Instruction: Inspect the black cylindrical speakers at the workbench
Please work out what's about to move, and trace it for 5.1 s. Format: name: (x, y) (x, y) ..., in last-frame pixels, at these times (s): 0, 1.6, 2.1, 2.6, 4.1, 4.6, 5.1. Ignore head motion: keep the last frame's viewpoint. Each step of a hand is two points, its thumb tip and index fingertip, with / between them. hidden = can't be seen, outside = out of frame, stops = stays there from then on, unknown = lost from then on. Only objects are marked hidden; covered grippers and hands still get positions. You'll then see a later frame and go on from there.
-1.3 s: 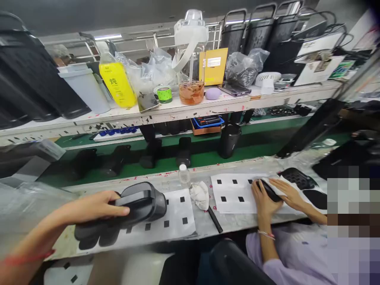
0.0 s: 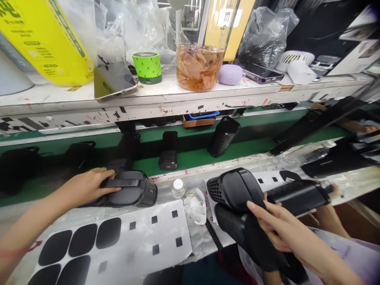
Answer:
pair of black cylindrical speakers: (126, 190) (116, 226) hidden hidden hidden hidden hidden
black cylindrical speaker: (236, 191) (225, 181) (219, 174) (211, 167) hidden hidden hidden
black cylindrical speaker: (249, 236) (243, 215) (251, 199) (233, 170) hidden hidden hidden
left hand: (120, 185)/(111, 182) (214, 192)/(222, 172) (220, 166)/(210, 160) (223, 163)/(217, 145) unknown
right hand: (247, 204)/(264, 220) (235, 221)/(270, 208) (246, 200)/(275, 187) (236, 163)/(234, 150) unknown

